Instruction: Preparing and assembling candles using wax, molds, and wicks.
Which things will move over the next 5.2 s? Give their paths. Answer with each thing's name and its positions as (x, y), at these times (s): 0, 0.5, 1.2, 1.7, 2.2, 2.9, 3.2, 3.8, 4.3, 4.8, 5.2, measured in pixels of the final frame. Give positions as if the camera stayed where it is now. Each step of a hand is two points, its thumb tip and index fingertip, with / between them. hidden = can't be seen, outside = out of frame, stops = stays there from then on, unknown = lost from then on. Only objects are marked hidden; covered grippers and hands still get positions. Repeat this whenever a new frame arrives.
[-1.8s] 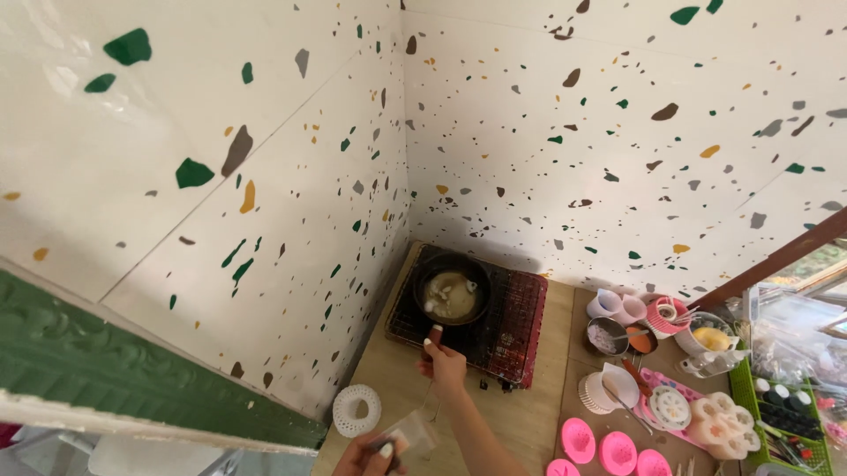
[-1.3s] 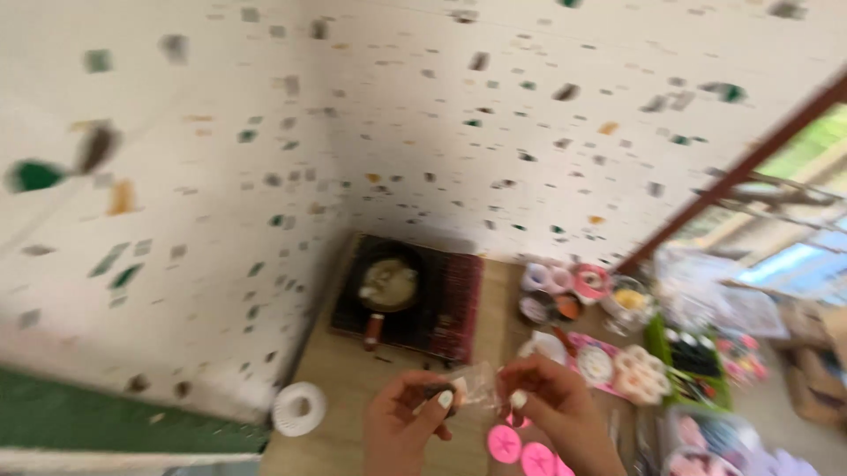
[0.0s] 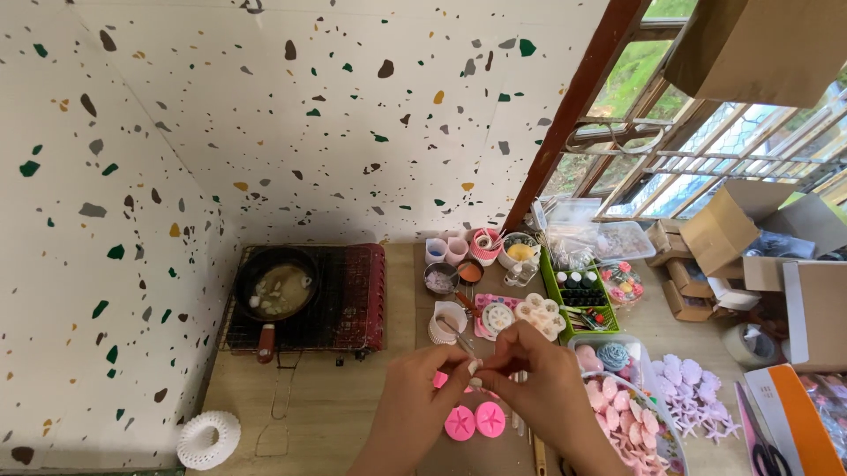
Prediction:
small clear zip bag with dark contents: (474, 372) (467, 378) (481, 373) (470, 376) (468, 415) (462, 413) (464, 412) (462, 412) (477, 381) stops
left hand: (471, 368)/(467, 362) (465, 373)/(467, 374) (478, 368)/(481, 361) (467, 381)/(472, 374) (465, 418)/(469, 413) (455, 408)/(457, 408) (456, 409)/(462, 408) (457, 408)/(462, 400) (473, 380)/(473, 373) (472, 376)/(479, 373) (486, 391)/(476, 387)
right hand: (483, 375)/(500, 357) (471, 387)/(485, 363) (480, 382)/(491, 357) (474, 389)/(491, 366) (469, 423)/(488, 381) (465, 423)/(470, 416) (466, 420)/(471, 414) (468, 422)/(471, 412) (486, 392)/(489, 387) (484, 390)/(487, 387) (487, 384)/(493, 381)

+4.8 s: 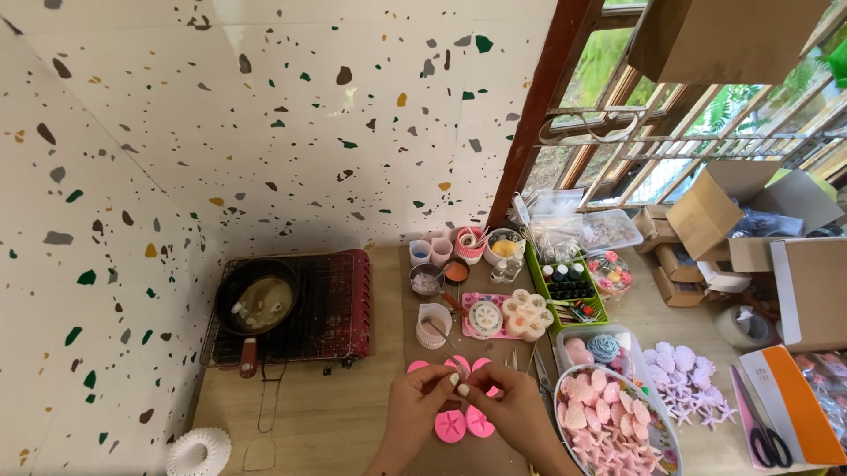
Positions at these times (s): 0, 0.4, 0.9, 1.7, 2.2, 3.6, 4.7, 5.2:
small clear zip bag with dark contents: (458, 378) (464, 380) (475, 349) (470, 374) (465, 385) (473, 412) (474, 418) (475, 431)
left hand: (453, 377)/(460, 373) (468, 390)/(457, 387) (427, 360)/(422, 357) (452, 376)/(459, 369) (455, 390)/(461, 376) (475, 415)/(474, 399) (477, 427)/(464, 390) (473, 433)/(453, 388)
right hand: (465, 390)/(469, 387) (469, 384)/(475, 379) (494, 366)/(483, 357) (499, 377)/(485, 364) (504, 395)/(495, 380) (501, 418)/(492, 404) (493, 423)/(487, 420) (492, 429)/(484, 426)

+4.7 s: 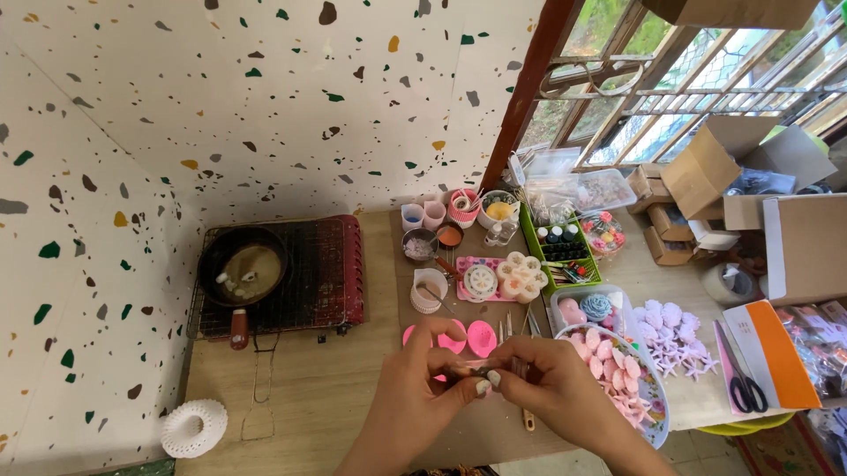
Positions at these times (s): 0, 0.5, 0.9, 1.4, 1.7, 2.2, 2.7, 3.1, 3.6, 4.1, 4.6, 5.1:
small clear zip bag with dark contents: (479, 374) (481, 386) (479, 379) (486, 373) (485, 375) (477, 371) (477, 370) (480, 370) (467, 352) stops
left hand: (484, 382)/(469, 347) (481, 388)/(459, 346) (476, 385)/(481, 361) (470, 371)/(478, 363) (469, 371)/(480, 361) (471, 371)/(479, 359) (470, 370)/(474, 362) (472, 367)/(478, 363) (476, 355)/(474, 348) (464, 352)/(467, 344) (470, 351)/(469, 343) (472, 350)/(467, 342)
right hand: (497, 378)/(491, 375) (497, 384)/(488, 382) (511, 382)/(493, 372) (524, 380)/(511, 376) (519, 379)/(508, 379) (507, 381)/(503, 375) (507, 382)/(502, 373) (508, 377)/(503, 377) (490, 364)/(486, 359) (487, 358)/(480, 355) stops

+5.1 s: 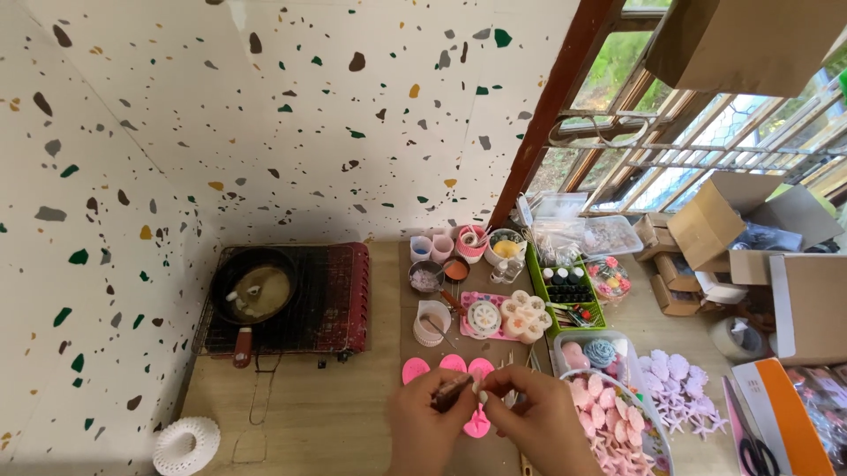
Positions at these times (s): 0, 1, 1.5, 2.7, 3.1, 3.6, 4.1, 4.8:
small clear zip bag with dark contents: (463, 391) (478, 404) (475, 413) (470, 409) (464, 403) (470, 411) (467, 409) (371, 447)
left hand: (474, 389)/(469, 380) (468, 395)/(473, 391) (465, 400)/(473, 396) (465, 404)/(469, 396) (465, 402)/(468, 393) (459, 408)/(466, 400) (462, 405)/(464, 396) (370, 439)/(365, 427)
right hand: (485, 399)/(483, 390) (503, 408)/(495, 409) (494, 421)/(492, 419) (488, 404)/(483, 416) (481, 406)/(478, 410) (485, 421)/(497, 412) (484, 420)/(479, 403) (452, 318)/(450, 312)

